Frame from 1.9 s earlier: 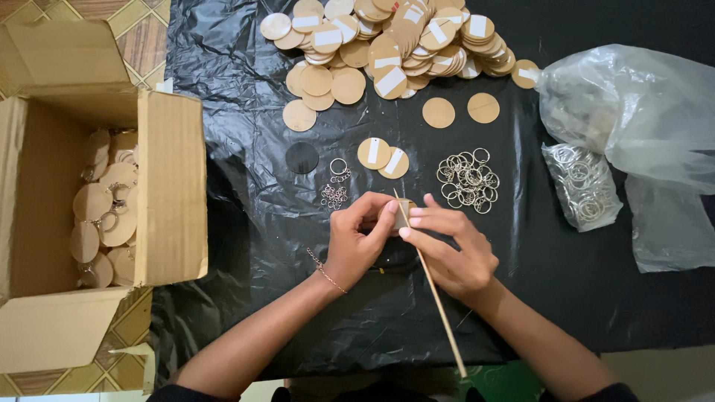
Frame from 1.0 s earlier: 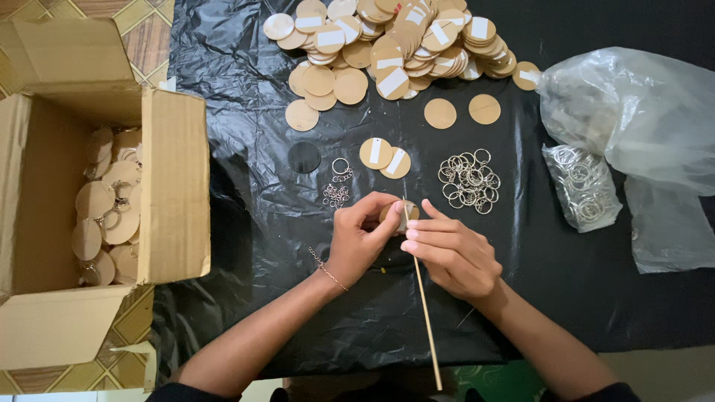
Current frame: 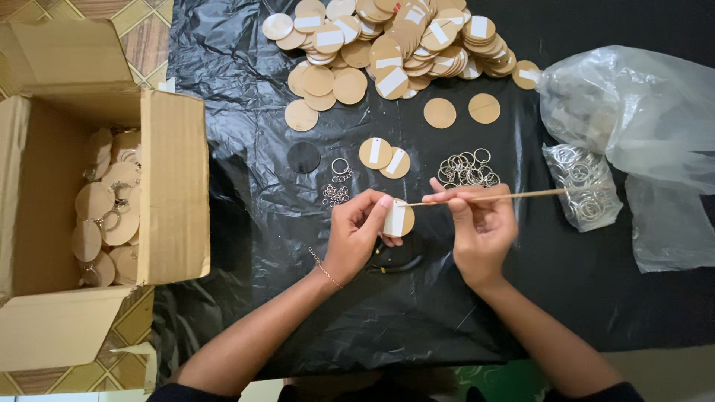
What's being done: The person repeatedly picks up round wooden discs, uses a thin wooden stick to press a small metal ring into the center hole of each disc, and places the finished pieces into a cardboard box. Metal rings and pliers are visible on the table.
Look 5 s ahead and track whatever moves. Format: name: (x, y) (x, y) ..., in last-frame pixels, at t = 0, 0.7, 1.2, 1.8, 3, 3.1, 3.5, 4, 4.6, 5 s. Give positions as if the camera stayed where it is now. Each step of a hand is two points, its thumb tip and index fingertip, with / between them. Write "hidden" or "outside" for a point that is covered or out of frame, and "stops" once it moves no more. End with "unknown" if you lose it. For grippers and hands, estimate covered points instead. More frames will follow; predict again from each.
thin wooden stick: (492, 198) (532, 181) (517, 199) (513, 196) (520, 223) (518, 221) (516, 214) (505, 229) (508, 234) (504, 237)
round tan disc with white label: (397, 219) (390, 196) (379, 135) hidden (378, 136) stops
round tan disc with white label: (392, 83) (392, 83) (392, 83) (397, 82) (396, 205) (398, 209) (389, 206) (389, 211) stops
left hand: (387, 199)/(400, 209) (379, 178)/(388, 179) (379, 139)/(373, 106) (404, 98)/(389, 63) (396, 202)/(391, 188) (399, 207)/(395, 194) (392, 209)/(400, 183) (394, 215)/(413, 201) (394, 211)/(398, 210) (391, 213)/(392, 218)
right hand: (457, 196)/(461, 199) (493, 176)/(494, 179) (469, 198)/(474, 201) (464, 199)/(465, 203) (462, 203)/(477, 207) (457, 204)/(474, 206) (464, 202)/(475, 202) (446, 209)/(463, 209) (448, 211)/(455, 216) (434, 212)/(446, 214)

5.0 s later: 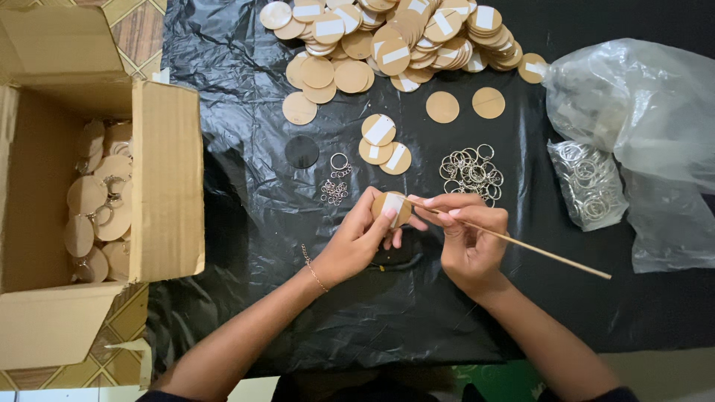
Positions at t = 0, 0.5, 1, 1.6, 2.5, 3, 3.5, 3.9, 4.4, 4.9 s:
thin wooden stick: (509, 239) (495, 258) (473, 266) (452, 259) (421, 246) (413, 244) (406, 254) (444, 200) (510, 202) (500, 229)
round tan disc with white label: (391, 210) (390, 210) (390, 211) (389, 211) (389, 212) (394, 214) (402, 233) (406, 266) (386, 184) (400, 144)
left hand: (392, 211)/(392, 216) (394, 209)/(396, 214) (394, 209)/(396, 213) (392, 210)/(395, 215) (398, 213)/(399, 217) (399, 214)/(402, 214) (412, 232)/(420, 230) (410, 266)/(418, 264) (378, 188)/(383, 184) (391, 142)/(389, 127)
right hand: (437, 212)/(449, 214) (440, 219)/(444, 223) (424, 221)/(427, 224) (410, 223)/(412, 228) (399, 220)/(406, 209) (400, 221)/(404, 220) (422, 203)/(411, 207) (461, 164)/(456, 165) (463, 163)/(462, 161) (439, 195)/(437, 194)

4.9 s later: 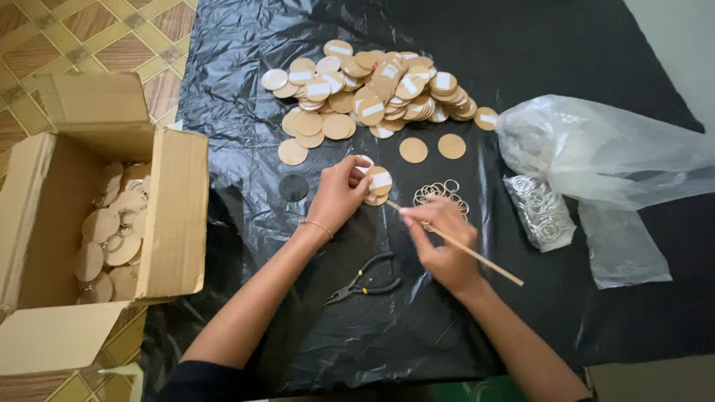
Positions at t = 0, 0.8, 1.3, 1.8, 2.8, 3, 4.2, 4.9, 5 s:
thin wooden stick: (456, 242) (434, 287) (434, 288) (447, 262) (449, 258) (450, 258) (414, 275) (394, 263) (390, 261)
round tan disc with white label: (413, 150) (413, 150) (415, 150) (379, 183) (365, 227) stops
left hand: (370, 180)/(368, 167) (414, 168)/(406, 149) (417, 155)/(417, 152) (375, 184)/(368, 173) (366, 227)/(367, 217) (367, 228)/(367, 219) (374, 243)/(376, 230) (375, 240)/(376, 226) (374, 236)/(374, 222)
right hand: (406, 217)/(403, 215) (389, 269)/(386, 271) (389, 265)/(383, 268) (407, 232)/(397, 229) (400, 227)/(396, 230) (397, 227)/(394, 230) (373, 228)/(381, 236) (374, 236)/(380, 243) (377, 235)/(377, 241)

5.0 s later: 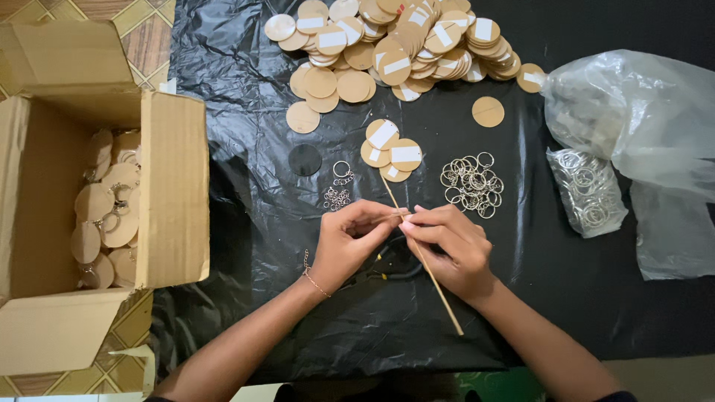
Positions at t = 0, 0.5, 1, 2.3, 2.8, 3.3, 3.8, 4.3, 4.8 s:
thin wooden stick: (422, 256) (414, 271) (413, 283) (408, 283) (406, 289) (400, 297) (416, 321) stops
round tan disc with white label: (391, 217) (390, 214) (389, 215) (387, 214) (387, 217) (388, 218) (383, 213) (383, 213) (371, 159)
left hand: (401, 222)/(402, 206) (398, 216)/(395, 204) (397, 215)/(394, 203) (383, 208)/(387, 201) (386, 210)/(389, 203) (386, 209)/(390, 206) (379, 204)/(385, 206) (378, 203)/(385, 194) (368, 148)/(373, 148)
right hand: (406, 225)/(407, 232) (400, 234)/(405, 240) (397, 246)/(397, 250) (400, 247)/(391, 249) (409, 260)/(390, 260) (405, 265)/(388, 267) (410, 298)/(396, 289) (409, 287)/(392, 292) (405, 303)/(396, 296)

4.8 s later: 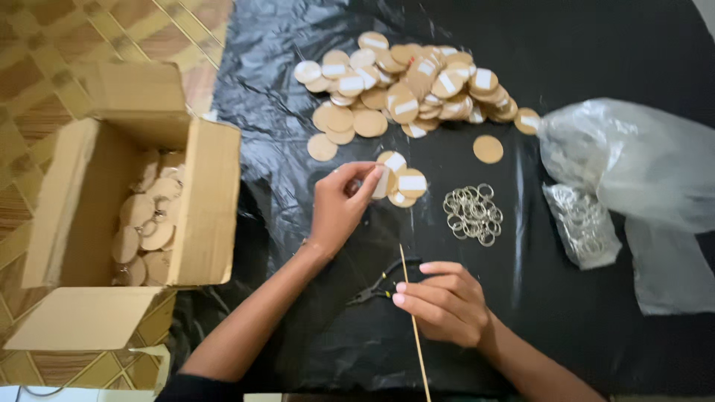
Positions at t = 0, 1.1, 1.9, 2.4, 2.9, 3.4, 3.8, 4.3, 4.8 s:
thin wooden stick: (414, 326) (411, 307) (457, 301) (449, 284) (449, 285) (450, 286) (440, 277) (436, 271) (416, 269)
round tan disc with white label: (340, 118) (334, 118) (398, 217) (400, 217) (399, 217) (401, 220) stops
left hand: (377, 171)/(382, 172) (340, 130)/(338, 124) (398, 221)/(400, 216) (399, 225)/(400, 217) (398, 224)/(400, 217) (400, 229)/(400, 223) (399, 230)/(400, 223) (402, 230)/(403, 224) (406, 231)/(407, 225)
right hand: (404, 305)/(396, 297) (402, 292)/(395, 287) (432, 274)/(436, 271) (422, 253)/(423, 251) (422, 254)/(423, 252) (425, 254)/(425, 252) (425, 243)/(411, 246) (415, 237)/(415, 241) (408, 240)/(402, 241)

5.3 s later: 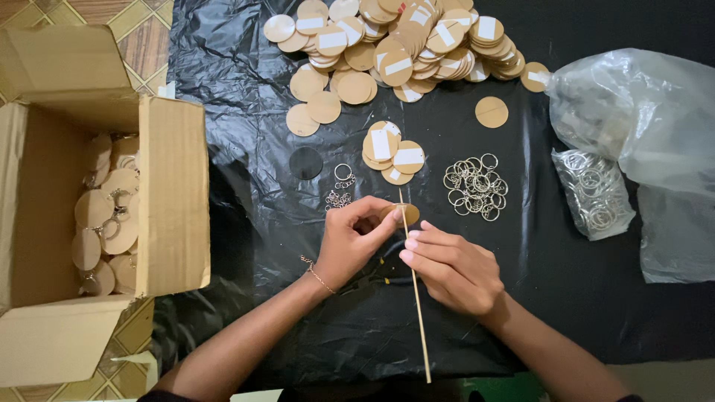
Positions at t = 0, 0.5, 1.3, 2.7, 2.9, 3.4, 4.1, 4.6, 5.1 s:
thin wooden stick: (414, 285) (409, 294) (417, 304) (377, 272) (392, 244) (426, 225) (449, 194) (374, 300) (380, 306)
round tan disc with white label: (401, 216) (401, 219) (393, 225) (402, 244) (400, 249) (401, 269) (356, 161) (364, 138) hidden
left hand: (402, 214)/(401, 210) (401, 216)/(401, 215) (402, 216)/(401, 213) (408, 232)/(411, 234) (404, 232)/(409, 236) (400, 257)/(401, 257) (358, 152)/(357, 142) (359, 130)/(361, 115) (402, 91)/(395, 58)
right hand: (413, 252)/(398, 257) (410, 269)/(392, 269) (411, 265)/(401, 276) (419, 221)/(413, 219) (446, 197)/(433, 208) (463, 186)/(452, 197) (464, 185)/(453, 185) (412, 256)/(403, 251) (414, 265)/(404, 260)

